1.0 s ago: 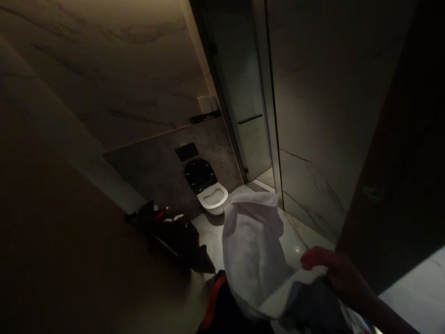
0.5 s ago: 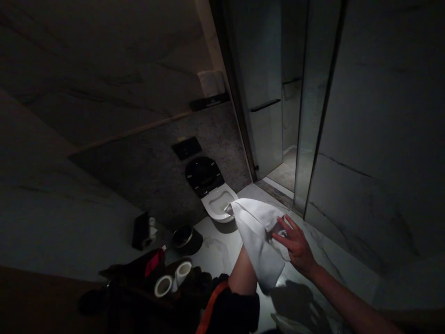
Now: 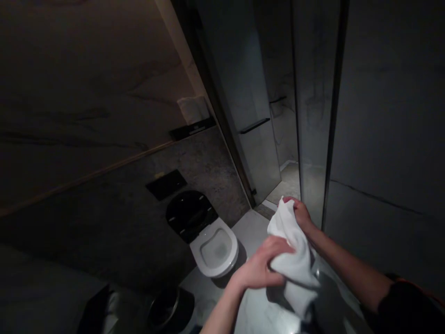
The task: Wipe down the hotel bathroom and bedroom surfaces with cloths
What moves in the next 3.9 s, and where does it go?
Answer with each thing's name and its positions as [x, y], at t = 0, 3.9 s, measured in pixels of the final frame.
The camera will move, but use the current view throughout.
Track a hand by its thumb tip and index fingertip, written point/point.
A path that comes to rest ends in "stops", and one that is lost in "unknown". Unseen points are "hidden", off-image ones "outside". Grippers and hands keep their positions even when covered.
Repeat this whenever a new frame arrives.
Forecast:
left hand: [285, 272]/[287, 252] [290, 87]/[291, 86]
right hand: [282, 207]/[284, 208] [312, 59]/[312, 57]

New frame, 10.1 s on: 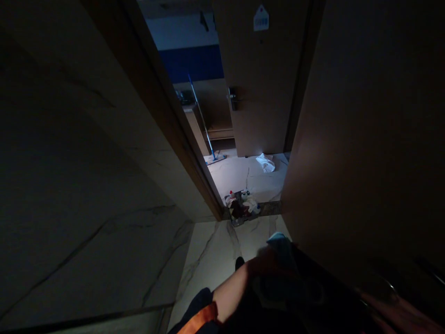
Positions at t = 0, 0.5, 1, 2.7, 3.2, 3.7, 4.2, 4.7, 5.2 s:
blue cleaning cloth: hidden [243, 176] [240, 121] [218, 108] [219, 114] [229, 154] [230, 186] [163, 296] outside
dark supply bag with paper rolls: hidden [258, 192] [252, 130] [228, 107] [230, 109] hidden hidden hidden hidden

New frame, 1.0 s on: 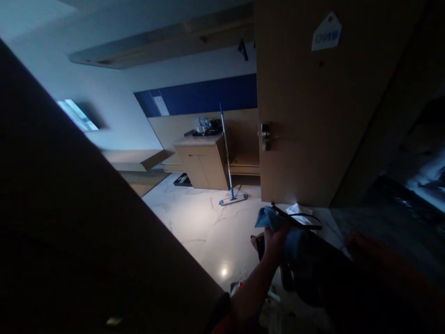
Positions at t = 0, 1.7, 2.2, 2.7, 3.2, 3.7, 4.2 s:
blue cleaning cloth: [286, 237] [247, 147] [247, 159] [249, 282] outside hidden hidden
dark supply bag with paper rolls: [318, 276] [261, 148] [263, 151] hidden hidden hidden hidden
left hand: [288, 222]/[282, 221] [248, 141]/[246, 144] [240, 151]/[242, 156] [237, 318]/[241, 319] unknown
right hand: [353, 241]/[345, 245] [264, 139]/[263, 139] [261, 155]/[261, 157] [250, 259]/[241, 266] outside unknown

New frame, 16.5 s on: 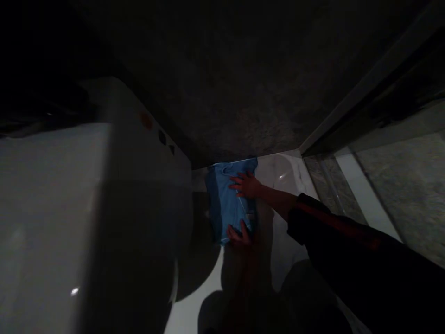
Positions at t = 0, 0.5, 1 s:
blue cleaning cloth: [232, 200] [296, 222] [329, 268]
left hand: [255, 232]/[241, 223] [277, 245]/[282, 234] [323, 274]/[325, 251]
right hand: [239, 194]/[234, 186] [330, 244]/[320, 235] [347, 319]/[341, 297]

